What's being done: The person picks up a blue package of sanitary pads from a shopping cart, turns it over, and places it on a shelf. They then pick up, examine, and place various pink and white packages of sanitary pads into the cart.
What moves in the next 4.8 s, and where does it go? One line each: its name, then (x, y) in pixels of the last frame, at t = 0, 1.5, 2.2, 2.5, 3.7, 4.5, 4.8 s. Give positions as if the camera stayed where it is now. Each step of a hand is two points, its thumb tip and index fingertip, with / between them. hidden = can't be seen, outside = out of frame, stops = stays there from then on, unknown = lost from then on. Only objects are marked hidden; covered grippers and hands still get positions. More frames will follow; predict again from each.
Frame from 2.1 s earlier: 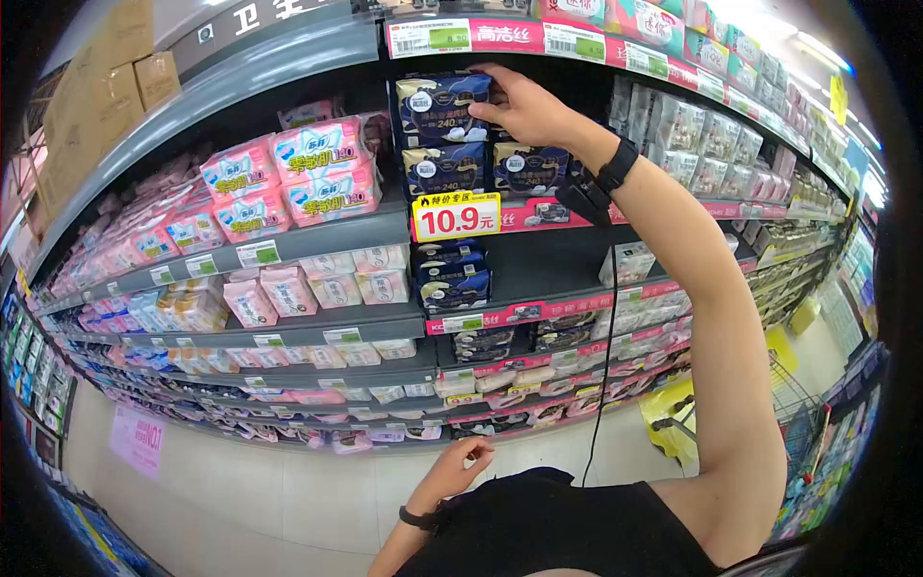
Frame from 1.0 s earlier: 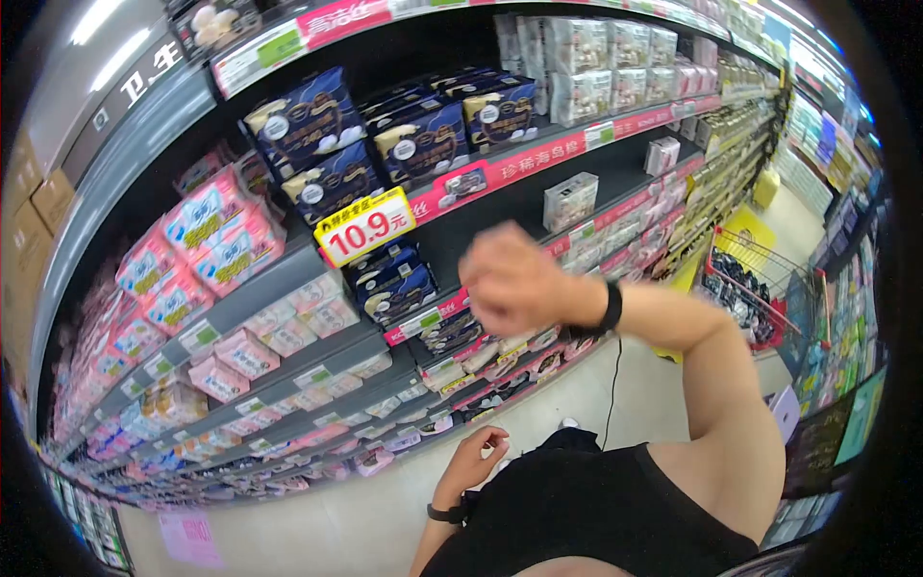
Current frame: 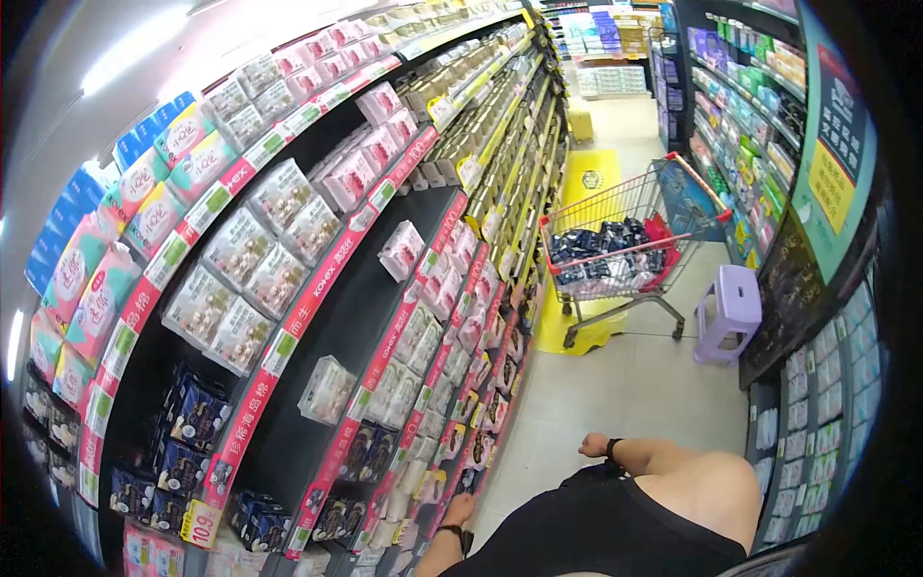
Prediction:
blue sanitary pad package: hidden hidden hidden hidden (513, 371) (517, 473) (437, 514)
left hand: (477, 496)/(473, 501) (530, 310)/(522, 314) (531, 329)/(529, 338) (539, 289)/(537, 295) (511, 375)/(493, 385) (538, 469)/(520, 486) (511, 510)/(509, 510)
right hand: (577, 451)/(584, 451) (607, 300)/(610, 305) (566, 260)/(570, 261) (569, 272)/(564, 269) (506, 335)/(488, 343) (493, 468)/(490, 472) (411, 500)/(409, 502)

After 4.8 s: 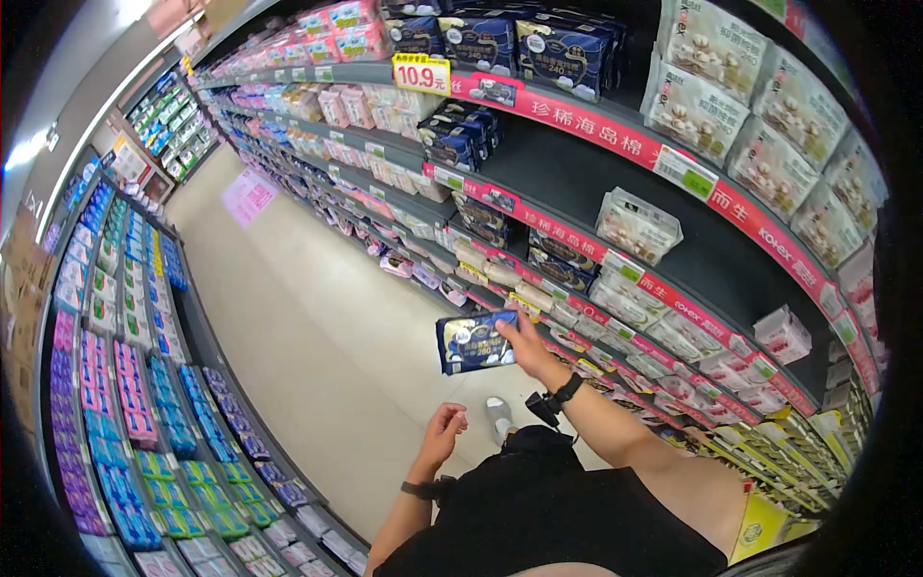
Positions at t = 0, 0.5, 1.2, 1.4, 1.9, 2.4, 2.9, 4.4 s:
blue sanitary pad package: (477, 342) (528, 174) (508, 162) stops
left hand: (463, 414)/(465, 411) (483, 335)/(480, 326) (426, 301)/(432, 295) (420, 287)/(425, 282) (432, 300)/(440, 297) (446, 386)/(457, 382) (461, 524)/(475, 519) (685, 549)/(689, 539)
right hand: (497, 321)/(497, 314) (541, 180)/(561, 157) (527, 165)/(531, 146) (522, 170)/(522, 145) (530, 211)/(559, 190) (500, 417)/(522, 414) (472, 561)/(488, 558) (708, 559)/(712, 554)

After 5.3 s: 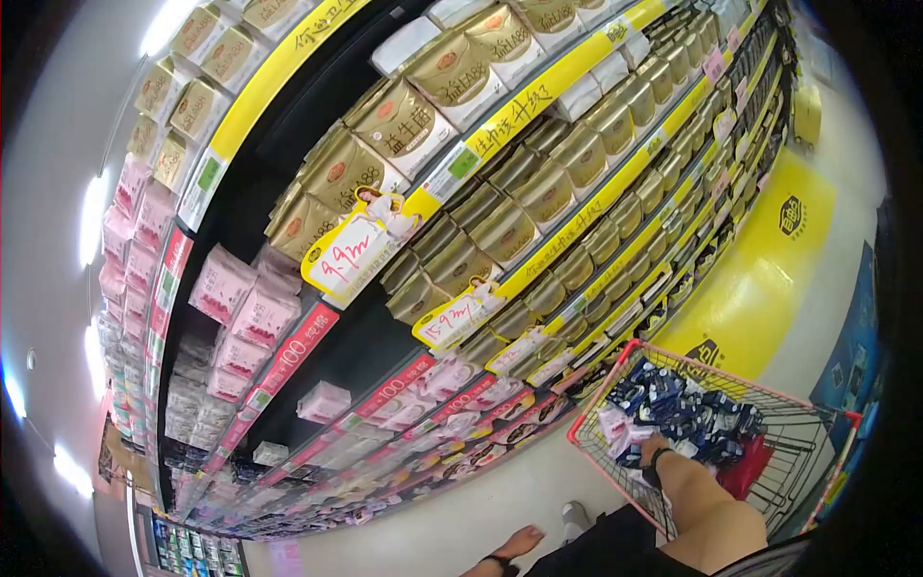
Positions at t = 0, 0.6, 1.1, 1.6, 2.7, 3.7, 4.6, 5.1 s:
blue sanitary pad package: hidden (622, 456) (412, 571) outside (295, 570) (224, 474) hidden hidden
left hand: (544, 533)/(540, 532) (532, 546)/(539, 540) (401, 565)/(415, 559) outside outside (294, 543)/(296, 541) (293, 508)/(296, 505) (296, 513)/(299, 510)
right hand: (639, 465)/(644, 443) (618, 464)/(640, 442) outside/(399, 569) outside (284, 564)/(285, 559) (235, 473)/(224, 467) (248, 458)/(250, 450) (235, 472)/(237, 466)

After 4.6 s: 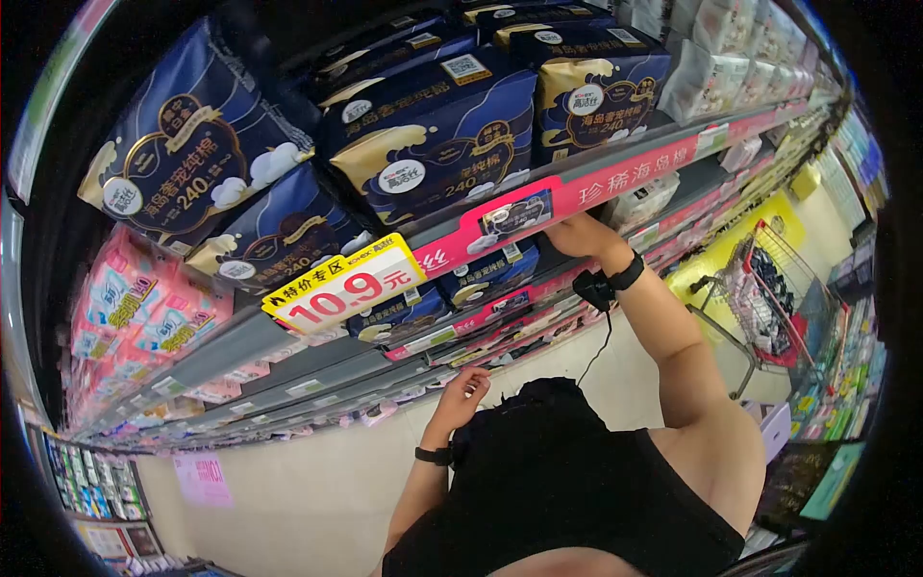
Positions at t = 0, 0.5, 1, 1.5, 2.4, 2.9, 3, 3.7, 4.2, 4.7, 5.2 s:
blue sanitary pad package: hidden hidden hidden hidden hidden hidden hidden hidden hidden (769, 269) (790, 227)
left hand: (488, 384)/(488, 375) (458, 401)/(462, 393) (541, 419)/(546, 415) (670, 417)/(664, 421) (781, 392)/(775, 397) (812, 331)/(807, 336) (810, 322)/(805, 327) (801, 283)/(797, 284) (798, 273)/(793, 274) (777, 268)/(773, 270) (787, 218)/(780, 215)
right hand: (529, 222)/(515, 202) (545, 252)/(543, 231) (666, 385)/(660, 387) (682, 425)/(679, 414) (792, 384)/(789, 379) (817, 323)/(815, 322) (812, 318)/(808, 313) (772, 275)/(771, 269) (775, 283)/(776, 273) (771, 273)/(772, 272) (791, 241)/(790, 223)

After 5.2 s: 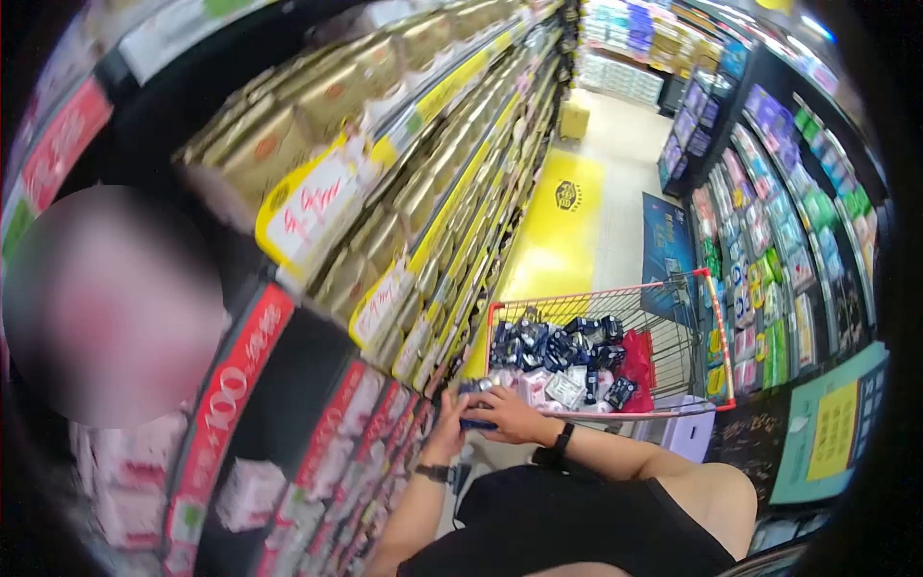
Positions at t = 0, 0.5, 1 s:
blue sanitary pad package: (479, 404) (503, 467) (526, 499)
left hand: (464, 395)/(459, 382) (504, 478)/(466, 460) (531, 520)/(493, 509)
right hand: (484, 433)/(467, 413) (522, 446)/(503, 420) (540, 489)/(524, 460)

